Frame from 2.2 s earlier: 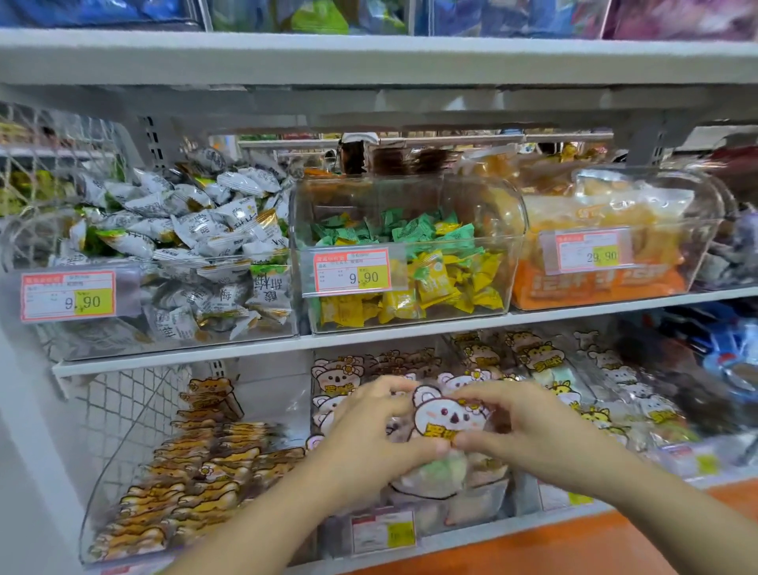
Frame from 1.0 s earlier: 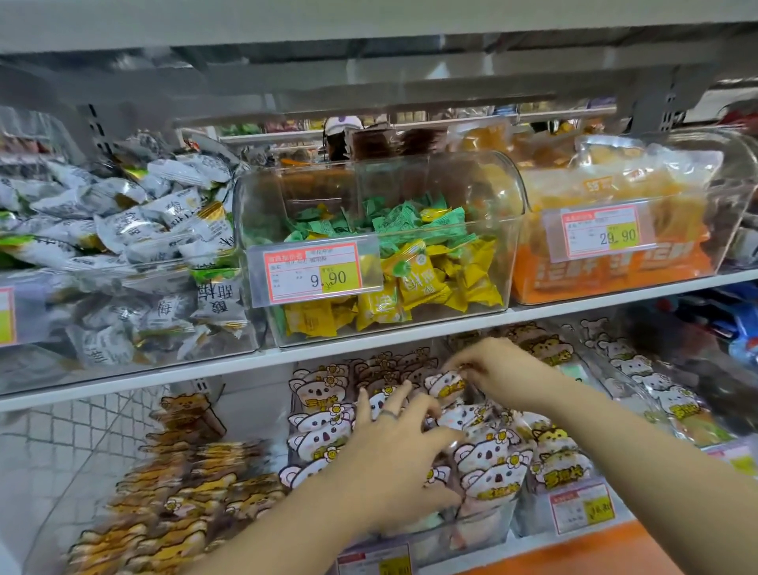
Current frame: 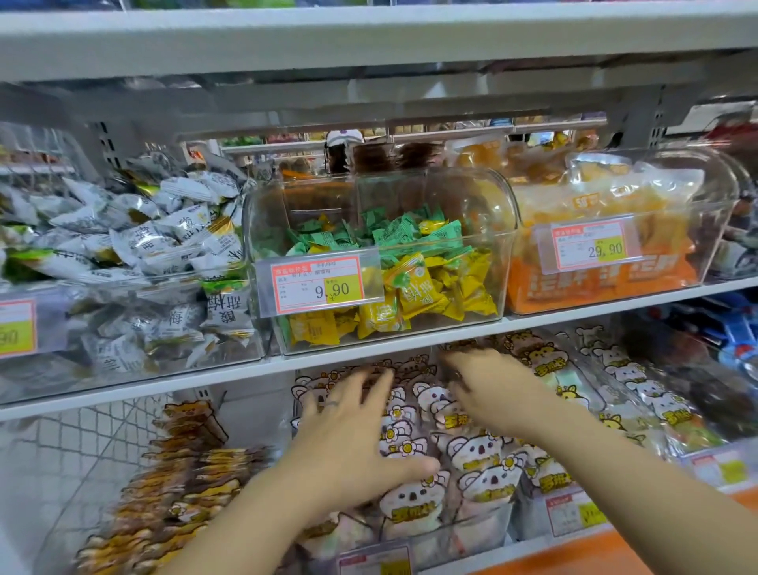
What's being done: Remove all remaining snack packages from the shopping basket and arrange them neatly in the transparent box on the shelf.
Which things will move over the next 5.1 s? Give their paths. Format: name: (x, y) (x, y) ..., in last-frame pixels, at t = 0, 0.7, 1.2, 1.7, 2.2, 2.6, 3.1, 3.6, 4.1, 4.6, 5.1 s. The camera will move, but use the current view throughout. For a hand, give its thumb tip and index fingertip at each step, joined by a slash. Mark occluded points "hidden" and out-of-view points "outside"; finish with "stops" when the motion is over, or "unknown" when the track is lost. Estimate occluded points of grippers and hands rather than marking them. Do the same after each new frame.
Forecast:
koala candy packet: hidden hidden hidden outside outside outside outside outside outside outside (456, 432)
koala candy packet: hidden hidden outside outside outside outside outside outside outside outside (317, 544)
left hand: (438, 467)/(394, 367) (424, 492)/(380, 374) outside outside outside outside outside outside outside outside (348, 507)/(348, 490)
right hand: (451, 384)/(444, 365) (431, 398)/(417, 363) outside outside outside outside outside outside outside outside (464, 448)/(449, 428)

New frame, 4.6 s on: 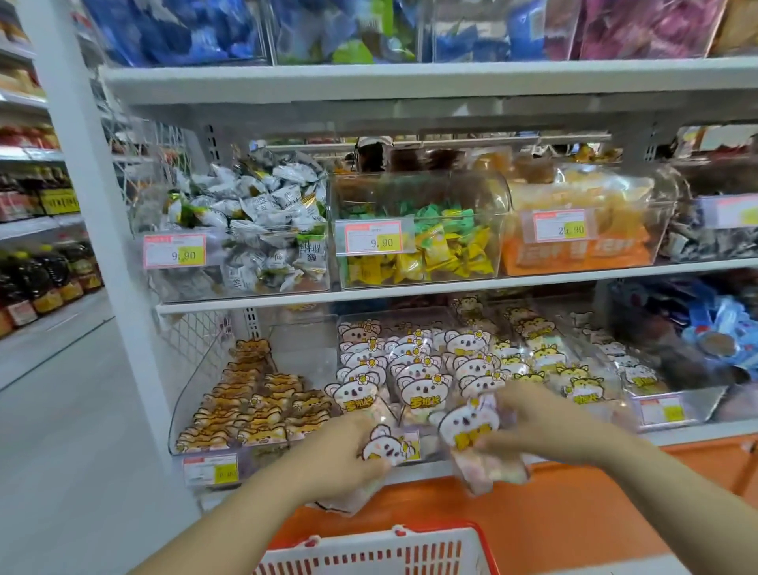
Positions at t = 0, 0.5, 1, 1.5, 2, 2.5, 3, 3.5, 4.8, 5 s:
koala candy packet: (480, 443) (456, 329) (444, 315) (409, 333) (409, 337) (410, 338) (408, 343) (409, 337) stops
koala candy packet: (373, 462) (371, 376) (406, 385) (405, 415) (406, 412) stops
left hand: (393, 463)/(381, 445) (387, 368)/(387, 359) (431, 366)/(413, 348) (429, 399)/(407, 376) (422, 405)/(395, 398) (423, 401)/(401, 385) (424, 402)/(401, 390) (423, 403)/(389, 406) (423, 404)/(403, 393) (423, 405)/(411, 383)
right hand: (476, 447)/(493, 444) (461, 340)/(452, 330) (449, 325)/(442, 312) (416, 331)/(408, 327) (417, 326)/(416, 315) (418, 330)/(423, 323) (417, 346)/(428, 347) (415, 340)/(408, 316) (411, 346)/(415, 319) (409, 343)/(419, 314)

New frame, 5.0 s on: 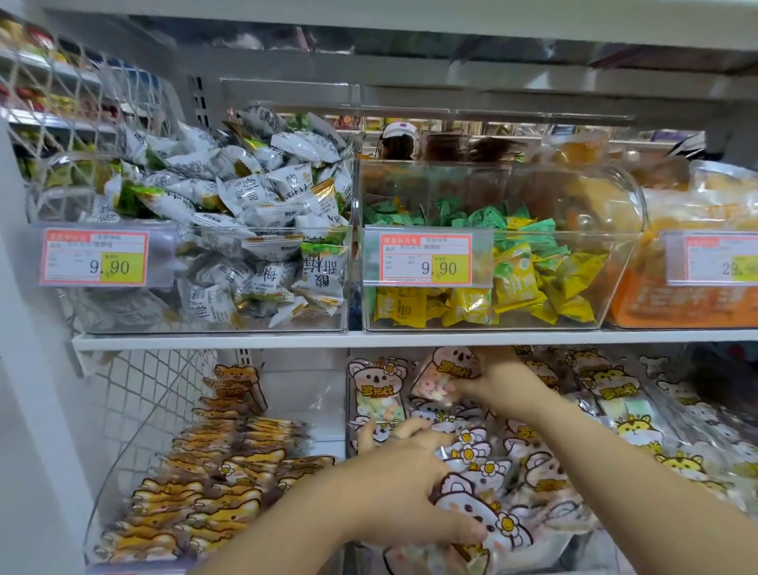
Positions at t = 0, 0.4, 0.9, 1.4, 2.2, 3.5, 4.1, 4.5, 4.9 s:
koala candy packet: (445, 376) (448, 383) (449, 390) (427, 399) hidden hidden hidden hidden hidden
koala candy packet: (459, 533) (467, 529) (469, 523) (463, 526) (635, 417) (499, 373) (442, 377) stops
left hand: (478, 523)/(450, 463) (478, 527)/(454, 442) (471, 521)/(457, 446) (478, 523)/(455, 434) (569, 418)/(530, 385) (478, 436)/(430, 379) (469, 468)/(445, 421) stops
right hand: (443, 392)/(456, 349) (450, 398)/(456, 349) (454, 405)/(460, 377) (435, 415)/(435, 386) (603, 432)/(617, 411) (477, 384)/(480, 368) (459, 380)/(456, 374) (459, 372)/(451, 357) (457, 371)/(449, 352)

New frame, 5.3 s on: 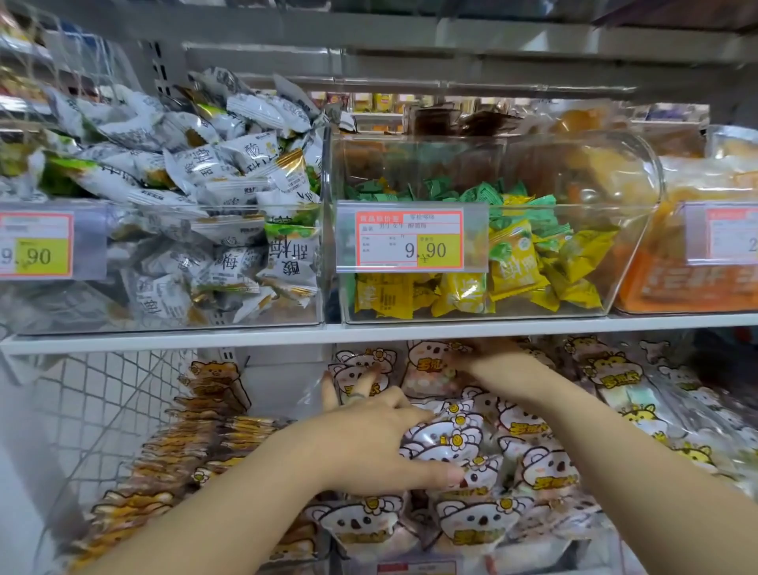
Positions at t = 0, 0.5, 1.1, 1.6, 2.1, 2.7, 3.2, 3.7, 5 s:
koala candy packet: (431, 368) (438, 372) (420, 386) (429, 384) (429, 379) hidden hidden hidden hidden
left hand: (460, 476)/(437, 414) (462, 476)/(439, 415) (458, 479)/(436, 413) (459, 480)/(437, 415) (440, 438)/(415, 368) (477, 507)/(459, 409) (494, 439)/(443, 378) (501, 439)/(448, 374) outside
right hand: (444, 359)/(437, 350) (453, 368)/(443, 352) (436, 394)/(421, 363) (438, 391)/(438, 361) (449, 357)/(459, 365) (507, 449)/(481, 382) (506, 379)/(495, 389) (517, 375)/(524, 406) outside

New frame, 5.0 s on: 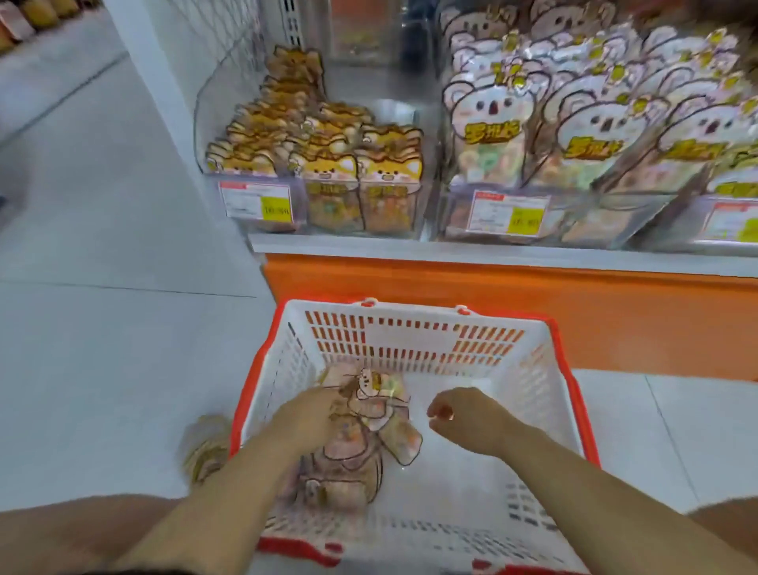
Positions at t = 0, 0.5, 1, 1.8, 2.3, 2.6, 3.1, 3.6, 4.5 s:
koala candy packet: (383, 385) (383, 385) (392, 409) (446, 454) (457, 370) (519, 279) (702, 211) outside (630, 30)
koala candy packet: (339, 376) (339, 376) (339, 376) (337, 380) (373, 373) (471, 346) (612, 230) (629, 74) (578, 62)
left hand: (344, 422)/(345, 414) (340, 463)/(345, 431) (331, 409)/(328, 395) (338, 389)/(336, 395) (369, 375)/(380, 348) (486, 312)/(480, 320) (596, 269)/(543, 281) (578, 143)/outside (593, 57)/(548, 71)
right hand: (429, 420)/(429, 419) (382, 444)/(380, 420) (401, 430)/(391, 406) (440, 473)/(447, 457) (429, 367)/(433, 359) (498, 240)/(504, 255) (726, 230)/(685, 182) outside (672, 50)/(655, 1)

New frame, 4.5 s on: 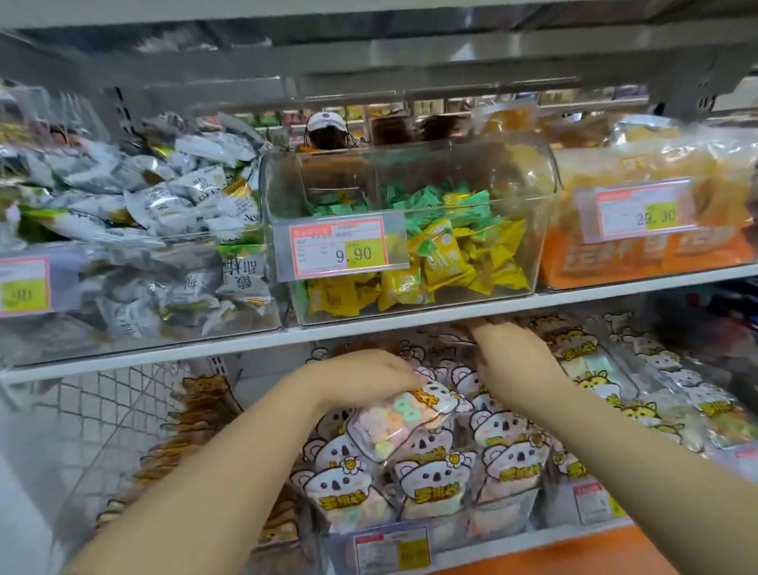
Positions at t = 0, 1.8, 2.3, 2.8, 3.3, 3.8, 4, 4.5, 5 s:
koala candy packet: (451, 340) (400, 350) (392, 354) stops
koala candy packet: (400, 417) hidden hidden (390, 430) (475, 424) (539, 352) (522, 334) (464, 340) (457, 339)
right hand: (485, 353)/(461, 318) (399, 363)/(403, 332) (399, 355)/(403, 342) (408, 349)/(411, 365) (461, 444)/(462, 436) (550, 348)/(552, 358) (533, 335)/(531, 342) (462, 349)/(461, 345) (458, 345)/(467, 338)

